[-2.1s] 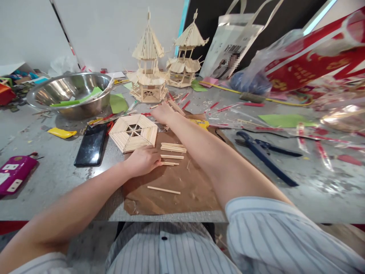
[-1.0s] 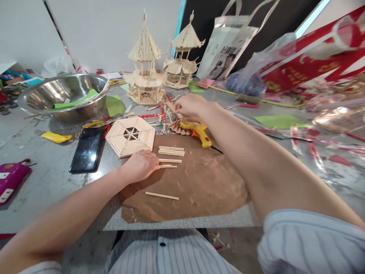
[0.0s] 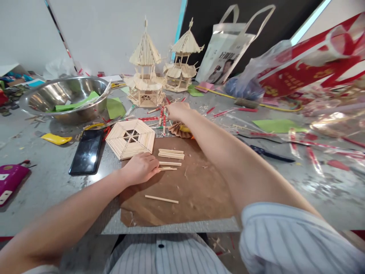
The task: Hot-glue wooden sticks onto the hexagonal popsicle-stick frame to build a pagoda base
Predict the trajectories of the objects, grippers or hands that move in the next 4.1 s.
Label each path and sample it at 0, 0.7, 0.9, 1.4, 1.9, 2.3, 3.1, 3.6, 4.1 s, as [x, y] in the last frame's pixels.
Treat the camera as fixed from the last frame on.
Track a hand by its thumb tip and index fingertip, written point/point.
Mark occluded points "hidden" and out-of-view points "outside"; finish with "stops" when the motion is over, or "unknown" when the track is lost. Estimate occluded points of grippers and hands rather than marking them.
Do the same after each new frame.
short wooden stick: [164, 168] [164, 168] [162, 165] [166, 147] [173, 158] [172, 159] [172, 159] [171, 157] [173, 161]
thin wooden stick: hidden [162, 107] [170, 97] [186, 143] [176, 154] [175, 156] [174, 157] [173, 155] [175, 158]
left hand: [160, 169]/[154, 169] [160, 169]/[155, 169] [158, 165]/[153, 166] [167, 155]/[163, 156] [174, 165]/[171, 166] [172, 167]/[172, 172] [174, 167]/[172, 173] [174, 167]/[174, 171] [172, 171]/[171, 170]
right hand: [168, 118]/[168, 112] [161, 109]/[163, 108] [168, 103]/[167, 106] [176, 151]/[175, 152] [174, 161]/[171, 162] [172, 164]/[170, 166] [170, 163]/[169, 165] [170, 161]/[169, 163] [171, 163]/[172, 164]

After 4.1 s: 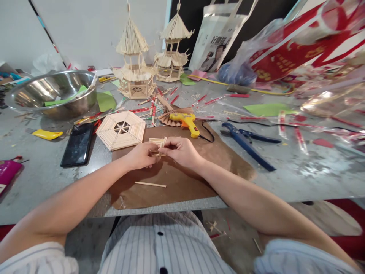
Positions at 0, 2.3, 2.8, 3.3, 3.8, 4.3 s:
blue-handled cutting pliers: [241, 137] [249, 110] [208, 111] [189, 126] [196, 123] [174, 136]
short wooden stick: [160, 148] [152, 142] [151, 140] [155, 142] [152, 142] [149, 141]
thin wooden stick: [163, 145] [151, 135] stops
left hand: [161, 158]/[160, 158] [160, 144]/[157, 149] [158, 145]/[156, 150] [161, 149]/[160, 154] [158, 147]/[154, 155] [148, 144]/[144, 149]
right hand: [158, 150]/[160, 152] [243, 115]/[248, 114] [200, 118]/[200, 117] [182, 132]/[170, 132] [184, 133]/[182, 129] [177, 145]/[173, 132]

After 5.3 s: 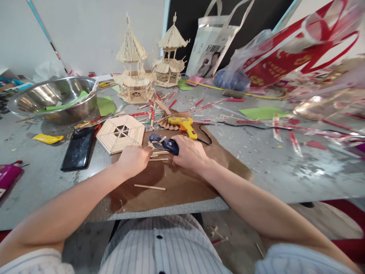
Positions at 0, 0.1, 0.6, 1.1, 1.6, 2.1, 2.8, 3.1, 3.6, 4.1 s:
blue-handled cutting pliers: [170, 145] [170, 145] [170, 145] [165, 139] [161, 136] [162, 136] [170, 124] [190, 117] [218, 123] [216, 127]
short wooden stick: hidden hidden hidden [147, 146] [144, 145] [145, 145] [144, 142] [144, 142] [148, 153] [158, 160]
thin wooden stick: [158, 143] [158, 143] [158, 144] [151, 140] [147, 139] [148, 139] [145, 141] [146, 140] [149, 154] [159, 161]
left hand: [148, 153]/[147, 156] [149, 153]/[147, 157] [152, 153]/[147, 160] [149, 149]/[145, 157] [146, 148]/[143, 155] [145, 148]/[143, 155] [146, 145]/[143, 153] [151, 144]/[146, 151] [150, 150]/[145, 155] [153, 163]/[153, 164]
right hand: [174, 153]/[170, 144] [174, 153]/[171, 145] [174, 151]/[173, 144] [165, 145]/[168, 142] [160, 143]/[165, 142] [159, 142]/[164, 142] [163, 129]/[170, 133] [178, 122]/[191, 120] [206, 125]/[224, 123] [202, 128]/[221, 126]

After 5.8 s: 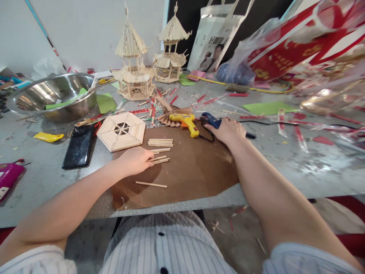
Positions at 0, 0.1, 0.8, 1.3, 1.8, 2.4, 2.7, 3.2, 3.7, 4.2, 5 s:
short wooden stick: [156, 158] [156, 158] [155, 168] [155, 166] stops
left hand: [153, 163]/[150, 164] [153, 163]/[149, 164] [152, 161]/[149, 162] [151, 167]/[147, 162] [149, 154]/[146, 156] [135, 141]/[136, 139] [136, 139]/[135, 139] [113, 120]/[114, 121] [118, 124]/[115, 124] [120, 123]/[118, 120] [153, 121]/[150, 118]
right hand: [204, 124]/[222, 123] [204, 124]/[222, 123] [204, 125]/[222, 123] [204, 125]/[221, 122] [204, 125]/[220, 120] [207, 122]/[214, 117] [208, 122]/[211, 118] [208, 121]/[210, 119] [207, 122]/[208, 119] stops

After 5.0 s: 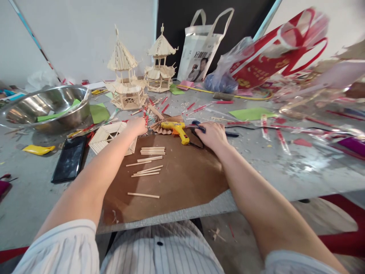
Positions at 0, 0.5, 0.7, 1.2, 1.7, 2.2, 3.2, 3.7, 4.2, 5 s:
thin wooden stick: [151, 169] [151, 169] [151, 169] [151, 169] [151, 169] [151, 169] [151, 169] [150, 170] [152, 170] [155, 149]
long wooden stick: hidden hidden hidden hidden hidden hidden [169, 144] [160, 149] [152, 152] [163, 141]
left hand: [146, 130]/[143, 127] [143, 127]/[141, 126] [137, 121]/[135, 125] [130, 121]/[131, 121] [136, 126]/[134, 121] [122, 119]/[124, 119] [146, 145]/[148, 143] [144, 147]/[148, 147] [142, 157]/[143, 159] [146, 149]/[146, 153]
right hand: [196, 129]/[197, 126] [196, 129]/[196, 127] [196, 129]/[196, 126] [196, 129]/[195, 126] [195, 129]/[195, 127] [196, 129]/[195, 126] [152, 168]/[152, 171] [159, 168]/[158, 169] [159, 168]/[160, 170] [161, 149]/[161, 150]

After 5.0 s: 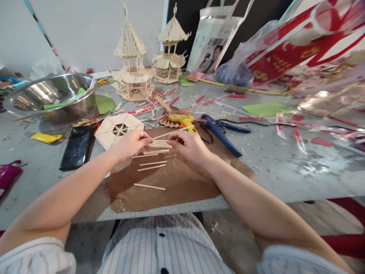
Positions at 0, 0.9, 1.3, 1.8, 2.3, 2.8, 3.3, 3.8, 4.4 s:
thin wooden stick: [162, 142] [163, 141] [165, 142] [163, 146] [161, 146] [160, 145] [159, 145] [159, 146] [153, 140]
long wooden stick: [171, 133] [175, 130] [179, 130] [168, 137] [164, 136] [162, 136] [161, 137] [160, 137] [146, 127]
left hand: [153, 141]/[152, 145] [153, 147]/[153, 151] [158, 148]/[156, 153] [160, 153]/[159, 155] [160, 154]/[155, 159] [161, 153]/[154, 159] [163, 153]/[153, 160] [163, 154]/[158, 159] [159, 139]/[154, 142]
right hand: [168, 141]/[168, 142] [169, 138]/[179, 133] [168, 138]/[169, 135] [160, 149]/[159, 153] [157, 149]/[156, 151] [156, 149]/[157, 152] [156, 149]/[157, 152] [157, 147]/[156, 148] [157, 151]/[158, 146]

